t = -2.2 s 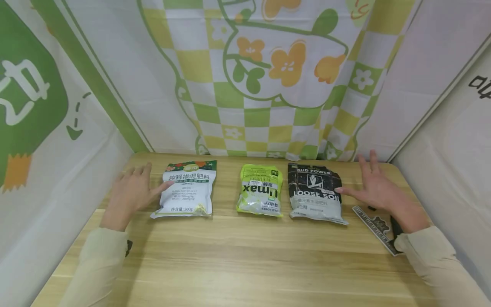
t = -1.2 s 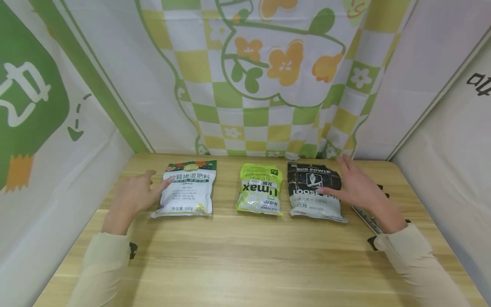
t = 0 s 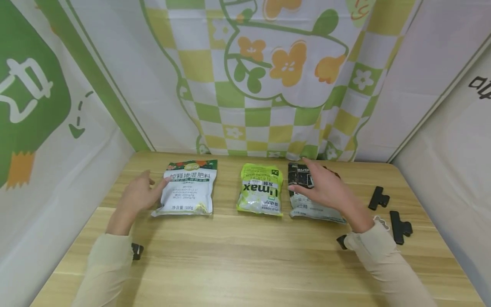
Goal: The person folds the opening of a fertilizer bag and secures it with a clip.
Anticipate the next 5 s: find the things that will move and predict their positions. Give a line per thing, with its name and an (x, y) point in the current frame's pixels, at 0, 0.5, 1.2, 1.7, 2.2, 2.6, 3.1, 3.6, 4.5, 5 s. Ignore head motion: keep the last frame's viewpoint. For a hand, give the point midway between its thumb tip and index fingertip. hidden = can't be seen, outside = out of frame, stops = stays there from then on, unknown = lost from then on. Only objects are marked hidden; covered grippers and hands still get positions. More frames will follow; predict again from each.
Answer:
left hand: (154, 173) (155, 172) (155, 172) (155, 175) (161, 177) (160, 178) (163, 177) (163, 179) (169, 187) (169, 189)
right hand: (289, 171) (276, 172) (259, 176) (245, 180) (229, 181) (221, 184) (209, 188) (205, 192) (199, 190) (201, 191)

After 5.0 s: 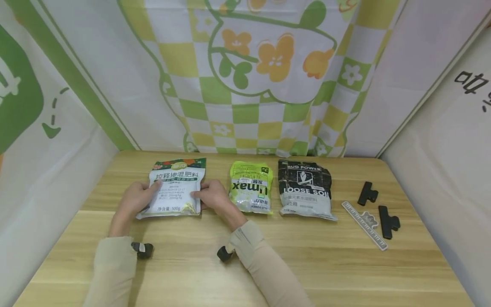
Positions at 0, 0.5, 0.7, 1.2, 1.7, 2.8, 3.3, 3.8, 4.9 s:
white fertilizer bag with green floral top: (175, 188) (176, 189) (176, 189) (176, 190) (176, 191) (180, 184) (188, 183) (208, 184) (250, 199)
left hand: (155, 189) (155, 186) (154, 186) (153, 185) (152, 185) (160, 178) (168, 179) (187, 181) (225, 206)
right hand: (189, 192) (183, 194) (181, 193) (182, 193) (183, 193) (190, 188) (197, 185) (218, 189) (258, 207)

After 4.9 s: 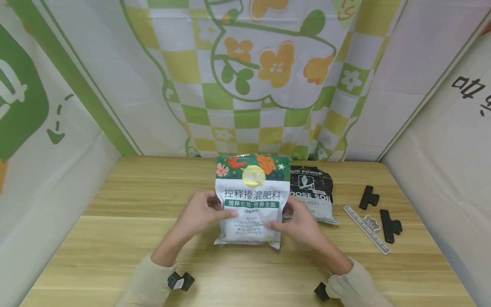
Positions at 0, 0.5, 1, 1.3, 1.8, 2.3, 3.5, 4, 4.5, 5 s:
white fertilizer bag with green floral top: (252, 203) (255, 211) (255, 214) (255, 216) (253, 217) (253, 219) (255, 220) (255, 216) (255, 220) (255, 220)
left hand: (227, 210) (233, 218) (230, 222) (229, 223) (225, 225) (229, 221) (233, 214) (233, 211) (233, 218) (232, 215)
right hand: (260, 211) (263, 220) (262, 224) (263, 224) (262, 226) (260, 222) (262, 217) (268, 211) (268, 218) (269, 216)

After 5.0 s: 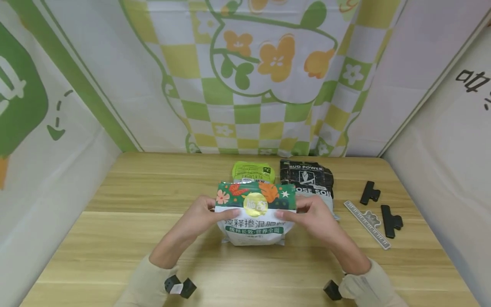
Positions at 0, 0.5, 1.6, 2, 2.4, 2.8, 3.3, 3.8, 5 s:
white fertilizer bag with green floral top: (255, 216) (254, 216) (254, 219) (254, 220) (254, 221) (254, 225) (253, 227) (254, 230) (256, 230)
left hand: (232, 211) (233, 211) (214, 216) (213, 218) (223, 199) (230, 207) (231, 217) (229, 222) (232, 222)
right hand: (269, 212) (274, 217) (279, 218) (278, 219) (276, 217) (267, 200) (263, 216) (265, 227) (267, 226)

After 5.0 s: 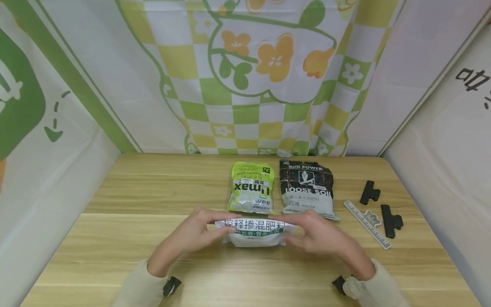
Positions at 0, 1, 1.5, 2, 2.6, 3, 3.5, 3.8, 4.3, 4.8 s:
white fertilizer bag with green floral top: (255, 231) (261, 230) (262, 236) stops
left hand: (232, 223) (240, 228) (239, 238) (237, 240) (237, 237) stops
right hand: (266, 227) (272, 223) (276, 234) (281, 238) (295, 233) (309, 224) (327, 212) (333, 207) (344, 206) (352, 212)

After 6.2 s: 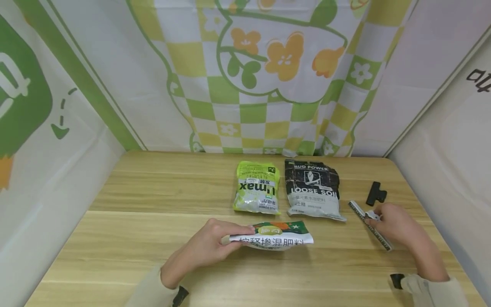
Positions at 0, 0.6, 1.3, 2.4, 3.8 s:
long silver metal clip: (371, 224) (365, 211) (346, 204) hidden (264, 242)
right hand: (360, 218) (354, 210) (346, 206) (325, 207) (278, 242)

